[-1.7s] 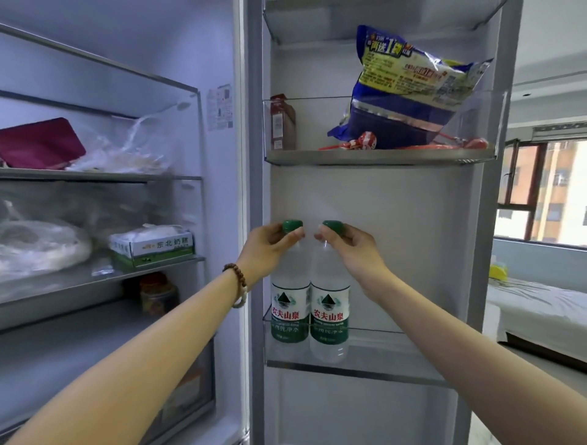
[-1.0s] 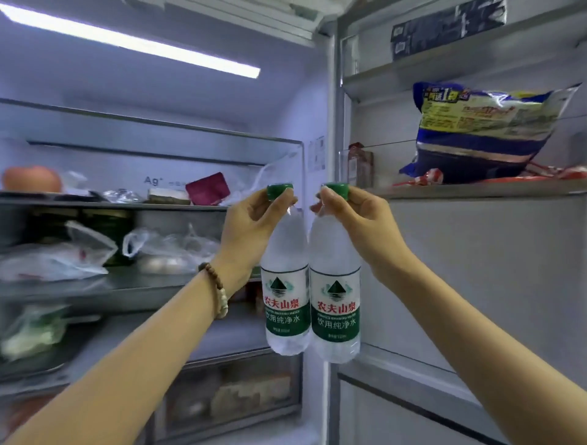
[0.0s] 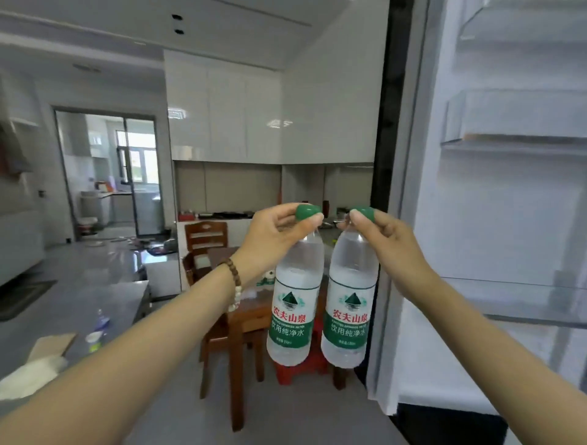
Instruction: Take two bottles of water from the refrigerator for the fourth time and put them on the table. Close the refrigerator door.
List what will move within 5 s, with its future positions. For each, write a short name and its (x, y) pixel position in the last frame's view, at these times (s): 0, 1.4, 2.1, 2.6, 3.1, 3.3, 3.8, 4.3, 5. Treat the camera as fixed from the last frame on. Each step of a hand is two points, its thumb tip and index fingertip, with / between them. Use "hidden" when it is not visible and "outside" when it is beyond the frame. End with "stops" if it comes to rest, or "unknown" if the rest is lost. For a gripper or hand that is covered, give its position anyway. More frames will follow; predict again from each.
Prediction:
green-capped water bottle: (296, 289) (258, 237) (265, 255) (265, 259) (264, 258) (260, 256) (260, 256) hidden hidden
green-capped water bottle: (350, 291) (267, 235) (274, 252) (274, 254) (274, 255) (270, 251) (270, 251) hidden hidden
white left-hinged refrigerator door: (500, 202) (500, 202) (500, 202) (500, 202) (500, 202) (500, 202) (500, 202) (500, 202) (523, 206)
left hand: (323, 218)/(323, 207) (266, 236)/(265, 233) (265, 256)/(263, 253) (263, 261)/(261, 258) (265, 256)/(263, 255) (270, 245)/(269, 246) (320, 228)/(326, 222) (372, 221)/(388, 209) (420, 246)/(442, 221)
right hand: (353, 213)/(341, 213) (274, 237)/(274, 233) (271, 258)/(270, 252) (269, 261)/(269, 255) (271, 259)/(270, 257) (278, 249)/(279, 249) (339, 232)/(352, 226) (369, 226)/(382, 203) (415, 257)/(440, 221)

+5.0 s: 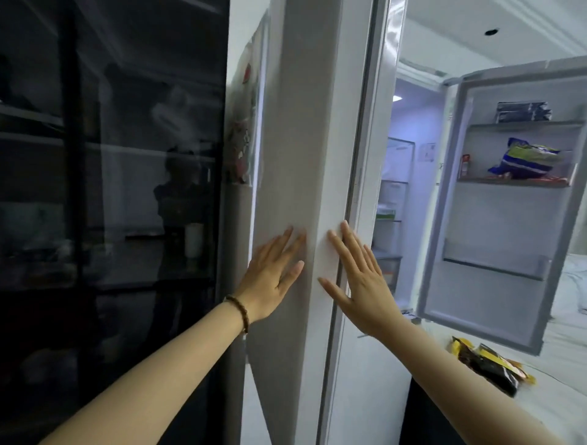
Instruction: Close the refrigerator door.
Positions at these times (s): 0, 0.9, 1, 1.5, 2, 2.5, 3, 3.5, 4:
white left-hinged refrigerator door: (316, 202) (326, 195) (321, 193) (323, 196) (333, 199) (407, 208) stops
white right-hinged refrigerator door: (504, 206) (504, 206) (504, 206) (504, 206) (504, 206) (504, 206) (504, 206) (535, 212) (534, 217)
left hand: (302, 262)/(302, 228) (363, 230)/(362, 209) (359, 228)/(359, 210) (344, 223)/(345, 206) (348, 224)/(343, 208) (418, 253)/(410, 236) (530, 254)/(517, 239) (555, 254)/(551, 266) (572, 249)/(526, 244)
right hand: (318, 277)/(331, 230) (373, 232)/(397, 215) (369, 228)/(391, 212) (352, 223)/(367, 209) (359, 228)/(366, 213) (450, 245)/(455, 230) (568, 248)/(580, 233) (568, 249)/(561, 241) (569, 254)/(554, 247)

